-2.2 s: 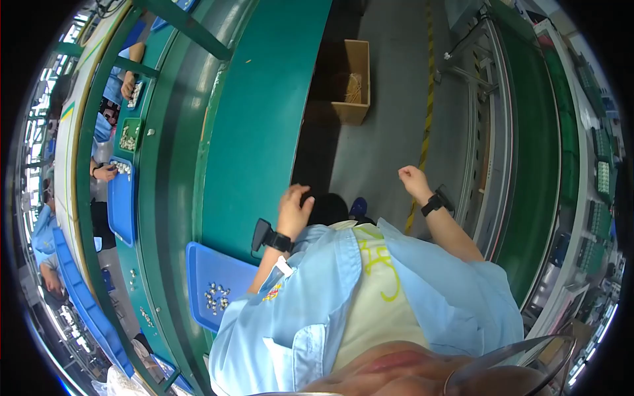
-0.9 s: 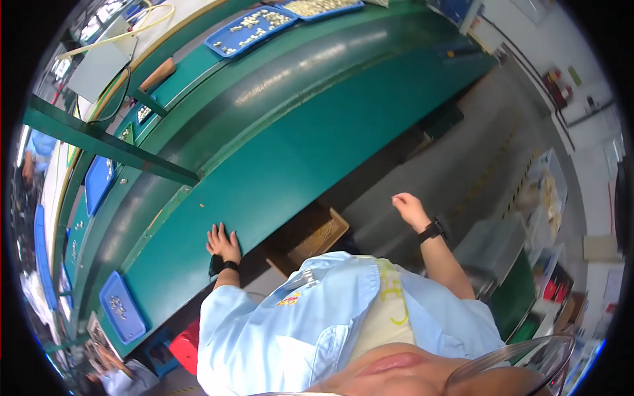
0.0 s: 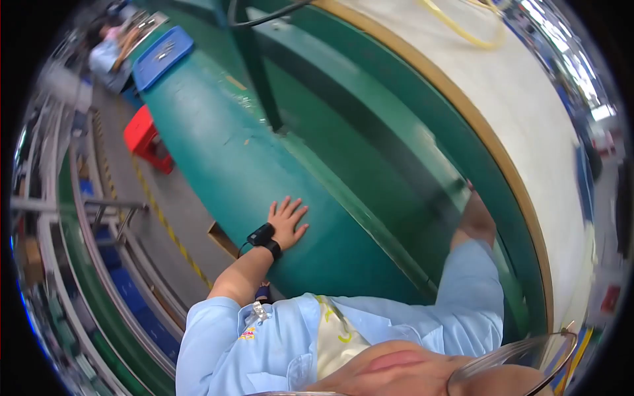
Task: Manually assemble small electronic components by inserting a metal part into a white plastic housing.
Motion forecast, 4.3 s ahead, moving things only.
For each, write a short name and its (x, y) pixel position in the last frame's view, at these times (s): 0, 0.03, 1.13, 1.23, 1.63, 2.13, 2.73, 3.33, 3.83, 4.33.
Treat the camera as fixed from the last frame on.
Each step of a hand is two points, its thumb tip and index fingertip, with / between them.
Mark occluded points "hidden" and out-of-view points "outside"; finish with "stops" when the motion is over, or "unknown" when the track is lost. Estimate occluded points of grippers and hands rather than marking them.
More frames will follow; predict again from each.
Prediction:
blue plastic tray: hidden hidden (369, 246) (280, 312) (142, 330) (82, 271) (63, 187) (91, 82) (111, 53) (125, 37)
pile of white plastic housings: hidden hidden (423, 230) (348, 291) (201, 315) (101, 221) (87, 149) (113, 65) (133, 44) (146, 36)
pile of small metal parts: (164, 50) (164, 50) (164, 50) (164, 50) (164, 50) (164, 50) (164, 50) (164, 50) (174, 33) (194, 30)
left hand: (306, 220)/(305, 203) (306, 218)/(306, 200) (242, 259)/(240, 245) (209, 287)/(208, 278) (130, 326)/(134, 322) (82, 292)/(89, 289) (61, 214)/(64, 207) (75, 100)/(79, 97) (94, 67)/(97, 66) (107, 48)/(109, 49)
right hand: (477, 162)/(474, 162) (478, 160)/(475, 160) (381, 282)/(387, 272) (317, 328)/(323, 320) (187, 360)/(192, 352) (101, 292)/(102, 285) (68, 196)/(72, 192) (99, 82)/(99, 85) (141, 30)/(146, 25) (156, 25)/(157, 22)

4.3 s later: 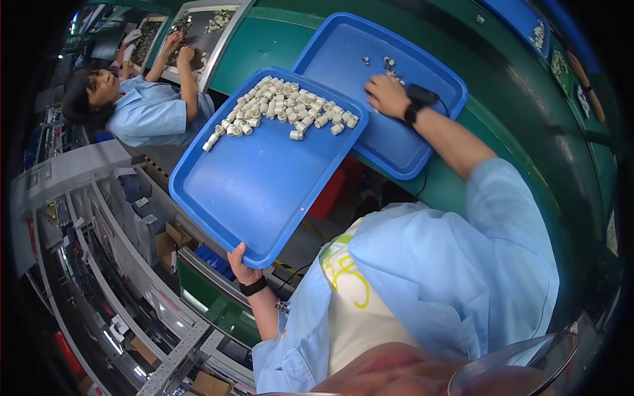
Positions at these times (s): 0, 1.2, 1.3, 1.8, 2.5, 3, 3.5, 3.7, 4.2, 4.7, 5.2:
blue plastic tray: (267, 163) (316, 104) (319, 103) (332, 91) (319, 35) (205, 163) (455, 272) (528, 306) (555, 323) hidden hidden
pile of white plastic housings: (280, 105) (379, 62) (387, 61) (427, 76) (336, 79) stops
pile of small metal parts: (389, 71) (416, 104) stops
left hand: (241, 246)/(238, 229) (259, 174)/(245, 146) (262, 172)/(247, 142) (272, 155)/(245, 107) (289, 130)/(236, 70) (215, 278)/(161, 252) (355, 348)/(349, 307) (489, 352)/(500, 318) (559, 298)/(556, 290) (565, 264)/(563, 259) (567, 247)/(565, 246)
right hand: (371, 99)/(369, 89) (431, 116)/(431, 104) (431, 120)/(431, 109) (426, 129)/(425, 120) (430, 121)/(429, 113) (429, 168)/(430, 158) (541, 272)/(529, 255) (534, 315)/(532, 300) (539, 353)/(538, 349) (611, 269)/(610, 265) (589, 270)/(590, 269)

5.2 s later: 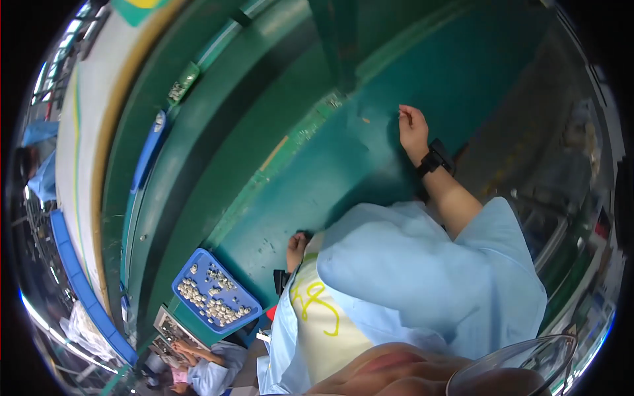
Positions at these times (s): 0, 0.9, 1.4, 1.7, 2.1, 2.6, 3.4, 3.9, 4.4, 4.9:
red plastic stool: (271, 314) (272, 336) (268, 330) hidden hidden hidden hidden hidden hidden hidden
pile of white plastic housings: (208, 302) (208, 302) (208, 302) (208, 302) (208, 302) (208, 302) (203, 315) (204, 323) (196, 328) (196, 328)
pile of small metal parts: (219, 278) (219, 278) (219, 278) (219, 278) (219, 278) (219, 278) (209, 301) (210, 314) (202, 323) (202, 323)
white plastic housing: hidden (217, 292) (217, 292) (217, 292) (217, 292) (217, 292) (214, 290) (214, 290) (212, 279) (227, 305)
left hand: (300, 238)/(302, 237) (255, 372)/(256, 371) (257, 360)/(258, 359) (239, 353)/(241, 351) (224, 335)/(225, 333) (210, 365)/(208, 364) (195, 347)/(191, 345) (200, 349)/(196, 347) (204, 350)/(203, 349) (202, 347)/(201, 344)
right hand: (402, 115)/(400, 110) (227, 352)/(224, 349) (225, 350)/(223, 348) (214, 334)/(212, 332) (223, 325)/(223, 323) (215, 345)/(214, 343) (206, 338)/(203, 335) (212, 341)/(208, 340) (201, 333)/(198, 332) (204, 347)/(200, 346)

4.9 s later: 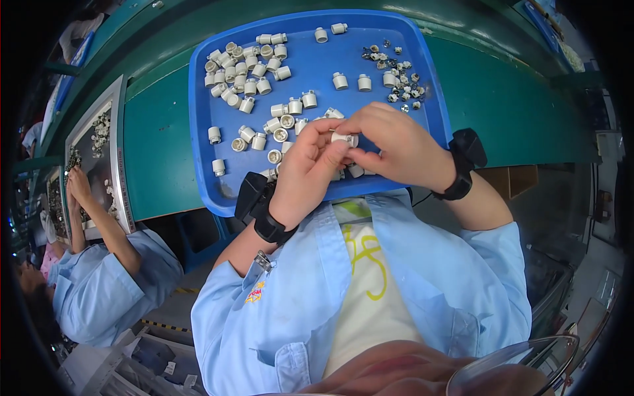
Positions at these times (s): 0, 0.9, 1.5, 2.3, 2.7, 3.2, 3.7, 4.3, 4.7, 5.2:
white plastic housing: (344, 140) (280, 138) (309, 149) (342, 154) (336, 154) (334, 152) (330, 150) (324, 151) (325, 155) (328, 161)
small metal insert: hidden hidden (342, 122) (349, 154) (347, 165) (338, 162) (334, 162) (343, 156) (344, 162) (352, 170)
left hand: (341, 143)/(341, 124) (246, 151)/(248, 134) (278, 155)/(282, 136) (341, 169)/(347, 154) (338, 173)/(338, 156) (332, 173)/(332, 154) (331, 172)/(332, 152) (337, 164)/(341, 149) (335, 169)/(342, 154) (346, 177)/(354, 163)
right hand: (358, 148)/(347, 130) (329, 150)/(325, 136) (351, 130)/(340, 116) (361, 165)/(352, 153) (350, 174)/(347, 152) (345, 171)/(341, 156) (346, 170)/(346, 163) (357, 162)/(355, 158) (354, 169)/(348, 153) (364, 176)/(353, 161)

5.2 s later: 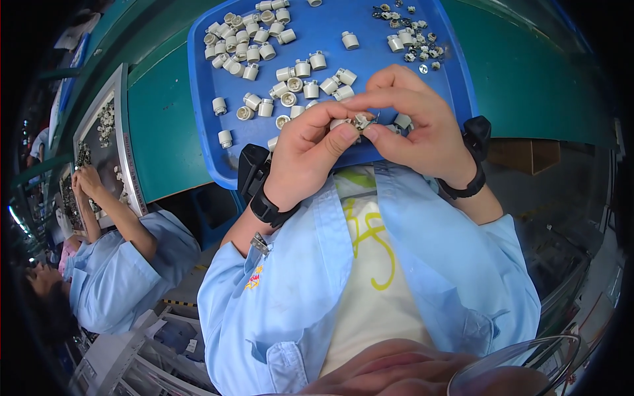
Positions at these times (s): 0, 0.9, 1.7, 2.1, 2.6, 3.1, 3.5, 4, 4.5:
white plastic housing: (342, 126) (334, 126) (332, 122) (333, 124) (331, 126) (323, 126) (324, 127) (312, 123) (315, 117)
small metal insert: (362, 122) (355, 123) (351, 122) (351, 123) (349, 126) (345, 126) (346, 126) (339, 122) (340, 117)
left hand: (354, 130)/(364, 114) (348, 136)/(336, 103) (338, 139)/(330, 106) (340, 140)/(332, 110) (342, 142)/(333, 113) (335, 141)/(330, 114) (334, 139)/(330, 113) (325, 136)/(318, 110) (330, 133)/(324, 110)
right hand: (377, 130)/(362, 109) (370, 132)/(355, 112) (365, 134)/(352, 117) (361, 130)/(361, 114) (360, 137)/(363, 124) (353, 137)/(354, 122) (357, 131)/(356, 118) (351, 127)/(347, 113) (350, 127)/(347, 113)

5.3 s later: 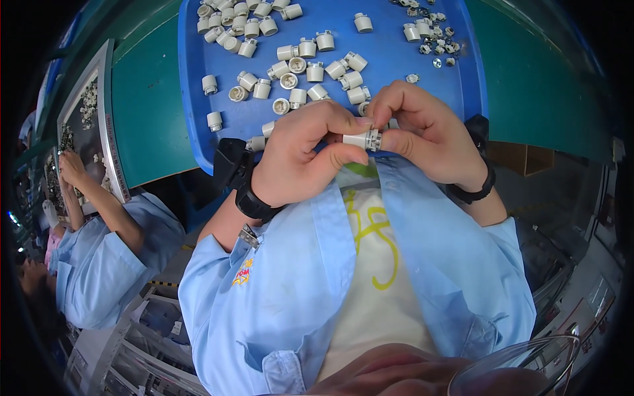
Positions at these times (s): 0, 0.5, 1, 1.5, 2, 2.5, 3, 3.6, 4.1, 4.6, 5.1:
white plastic housing: (359, 141) (359, 160) (362, 161) (400, 30) hidden hidden hidden hidden hidden hidden hidden
small metal insert: (374, 141) (371, 152) (374, 143) (417, 34) hidden hidden hidden hidden hidden hidden hidden
white plastic housing: (363, 23) (363, 23) (363, 23) (363, 23) (363, 23) (363, 23) (363, 23) (361, 50) (319, 77) (337, 87) (360, 105)
small metal insert: hidden hidden hidden hidden hidden hidden hidden hidden (467, 53) (475, 69) (417, 147)
left hand: (366, 158)/(357, 132) (370, 173)/(356, 147) (369, 177)/(348, 133) (322, 123)/(292, 77) (240, 16)/outside outside (227, 54)/(222, 39) (276, 194)/(274, 165) (316, 164)/(311, 113) (337, 166)/(340, 120) (357, 190)/(370, 141)
right hand: (383, 145)/(381, 126) (377, 154)/(379, 137) (390, 154)/(368, 119) (422, 37)/(411, 5) unknown

